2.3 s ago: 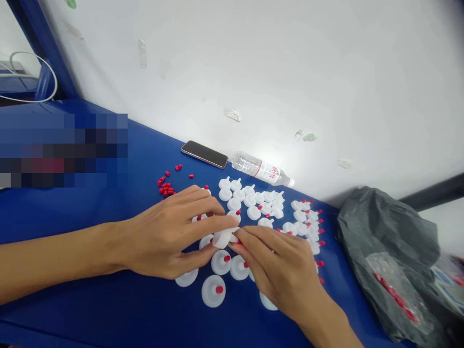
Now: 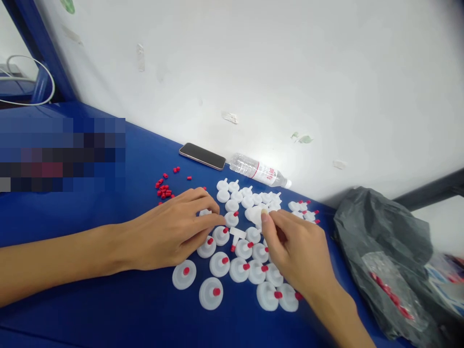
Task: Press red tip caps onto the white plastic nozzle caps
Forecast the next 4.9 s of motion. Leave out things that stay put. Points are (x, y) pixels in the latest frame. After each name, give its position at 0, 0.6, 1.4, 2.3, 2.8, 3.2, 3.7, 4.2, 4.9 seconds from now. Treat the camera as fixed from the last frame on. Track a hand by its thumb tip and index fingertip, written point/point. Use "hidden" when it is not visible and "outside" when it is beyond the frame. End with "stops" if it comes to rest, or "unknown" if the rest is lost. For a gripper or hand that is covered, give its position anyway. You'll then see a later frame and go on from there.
white plastic nozzle cap: hidden hidden hidden (247, 204) (257, 212) (252, 218) (251, 214) (239, 219) (229, 232)
left hand: (209, 224)/(227, 228) (189, 187)/(197, 186) (180, 183)/(189, 187) (189, 183)/(195, 187) (188, 185)/(191, 190) (176, 186)/(192, 190) (191, 187)/(212, 191) (197, 205)/(218, 215) (204, 231)/(229, 238)
right hand: (263, 214)/(278, 246) (266, 207)/(278, 231) (248, 221)/(236, 202) (251, 218)/(243, 199) (255, 217)/(251, 205) (251, 221)/(245, 211) (251, 229)/(240, 220) (246, 233)/(235, 229) (239, 241)/(226, 244)

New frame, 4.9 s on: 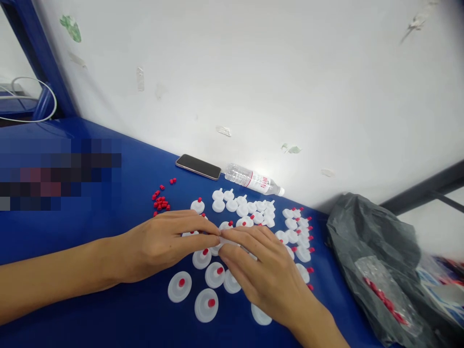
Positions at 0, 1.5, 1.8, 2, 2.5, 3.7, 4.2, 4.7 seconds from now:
white plastic nozzle cap: (222, 242) (233, 247) (221, 259) (212, 261) (208, 250) (217, 257) hidden hidden
red tip cap: hidden (221, 258) (216, 278) (214, 283) (212, 270) (217, 279) (213, 299) (211, 304)
left hand: (198, 241)/(221, 247) (222, 261)/(239, 231) (212, 285)/(236, 222) (213, 299)/(227, 284) (215, 280)/(222, 279) (218, 281)/(242, 255) (219, 302)/(208, 300) (220, 289)/(206, 298)
right hand: (232, 250)/(220, 253) (244, 258)/(233, 269) (231, 271)/(223, 289) (232, 271)/(220, 290) (231, 271)/(220, 279) (191, 337)/(222, 221) (185, 339)/(202, 250) (191, 321)/(201, 257)

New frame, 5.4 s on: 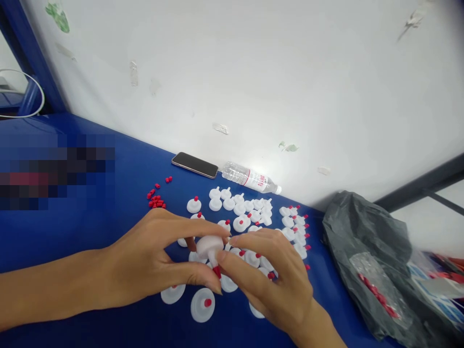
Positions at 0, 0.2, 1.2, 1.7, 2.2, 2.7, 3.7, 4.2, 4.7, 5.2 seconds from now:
white plastic nozzle cap: (210, 247) (211, 258) (237, 222) (235, 223) (229, 219) (210, 190) (215, 202) hidden hidden hidden
red tip cap: (217, 272) (219, 282) (248, 226) (244, 224) (239, 221) (215, 187) (219, 191) hidden hidden hidden
white plastic nozzle cap: hidden hidden hidden hidden hidden hidden hidden hidden (220, 195) (214, 187)
left hand: (223, 287)/(234, 242) (223, 295)/(238, 256) (180, 194)/(184, 192) (171, 197)/(181, 197) (175, 194)/(172, 188) (170, 191)/(171, 183) (161, 193)/(182, 198) (173, 191)/(187, 194) (178, 190)/(192, 194) (190, 195)/(202, 194)
right hand: (235, 259)/(221, 260) (235, 260)/(218, 268) (250, 225)/(242, 222) (247, 226)/(239, 221) (241, 222)/(232, 217) (211, 185)/(209, 185) (213, 196)/(215, 197) (209, 191)/(208, 187) (209, 198)/(206, 197) (208, 190)/(206, 187)

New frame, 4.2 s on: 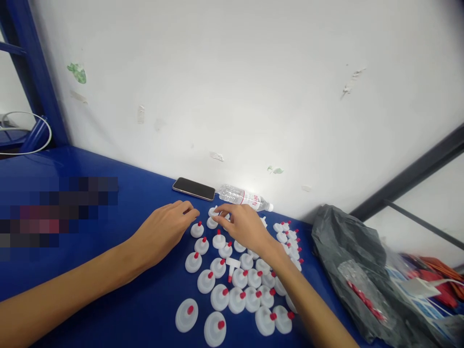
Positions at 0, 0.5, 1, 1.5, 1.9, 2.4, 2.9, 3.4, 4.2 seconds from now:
white plastic nozzle cap: hidden (223, 219) (220, 214) (223, 237) (226, 238) (214, 249) (213, 248) (251, 227) (231, 238)
red tip cap: hidden hidden hidden hidden (217, 242) (226, 234) (236, 227) (245, 220) (231, 229)
left hand: (183, 219)/(194, 220) (188, 219)/(200, 221) (204, 225)/(212, 222) (208, 236)/(218, 234) (220, 243)/(218, 245) (227, 273)/(234, 253) (229, 267)/(235, 250) (214, 267)/(229, 239) (211, 273)/(230, 241)
right hand: (214, 217)/(213, 213) (214, 222)/(211, 222) (215, 217)/(213, 215) (213, 240)/(219, 229) (227, 237)/(217, 230) (221, 253)/(211, 260) (219, 252)/(209, 255) (243, 221)/(240, 221) (230, 232)/(228, 232)

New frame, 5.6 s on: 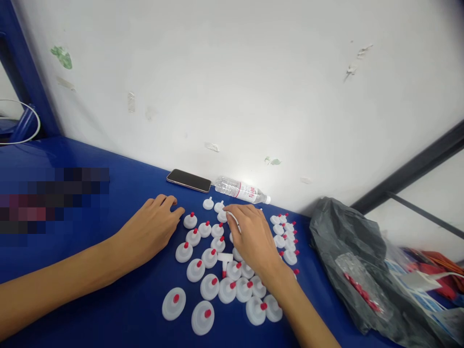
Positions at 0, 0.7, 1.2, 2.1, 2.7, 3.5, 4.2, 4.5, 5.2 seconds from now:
white plastic nozzle cap: (223, 217) (220, 216) (226, 219) (228, 214) (232, 211) (219, 228) (202, 229) (201, 233) (236, 218)
red tip cap: hidden hidden hidden hidden hidden hidden (211, 240) (221, 229) (233, 213)
left hand: (172, 215)/(180, 215) (171, 213)/(179, 212) (159, 215)/(175, 212) (169, 203)/(174, 211) (170, 211)/(168, 215) (199, 231)/(216, 230) (210, 246)/(220, 224) (207, 248)/(221, 233) (201, 205)/(199, 226)
right hand: (229, 215)/(222, 213) (229, 226)/(217, 214) (224, 219)/(218, 217) (231, 213)/(221, 200) (230, 212)/(226, 198) (221, 223)/(212, 215) (221, 226)/(198, 230) (206, 235)/(197, 242) (230, 216)/(227, 211)

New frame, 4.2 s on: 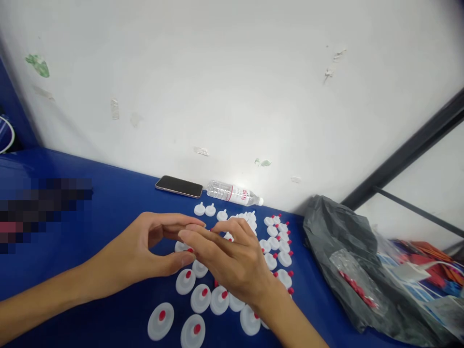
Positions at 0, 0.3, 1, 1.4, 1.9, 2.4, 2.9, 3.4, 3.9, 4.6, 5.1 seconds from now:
white plastic nozzle cap: (184, 239) (184, 243) (225, 223) (226, 226) (215, 229) (215, 229) (215, 229) (215, 229) (215, 229) (215, 229) hidden
red tip cap: (191, 251) (204, 237) (221, 218) (217, 224) (213, 231) (213, 231) (213, 231) (213, 231) (213, 231) (213, 231) hidden
white plastic nozzle cap: hidden hidden hidden hidden (236, 211) (219, 229) (206, 240) (201, 233) (201, 232) (188, 248) (209, 224)
red tip cap: hidden hidden hidden hidden hidden (181, 220) (193, 237) (192, 231) (191, 236) (205, 231) (215, 227)
left hand: (193, 256)/(206, 231) (191, 259)/(205, 241) (184, 213)/(184, 236) (168, 212)/(170, 214) (150, 231)/(147, 229) (186, 220)/(179, 222) (196, 239)/(196, 239) (196, 233)/(194, 235) (194, 237)/(194, 240) (199, 269)/(208, 241) (187, 215)/(195, 219)
right hand: (204, 234)/(178, 240) (188, 245)/(179, 253) (219, 222)/(216, 216) (231, 217)/(228, 222) (235, 205)/(234, 208) (205, 230)/(211, 224) (195, 241)/(202, 235) (204, 235)/(200, 237) (209, 235)/(199, 242) (196, 248)/(188, 256) (210, 226)/(210, 227)

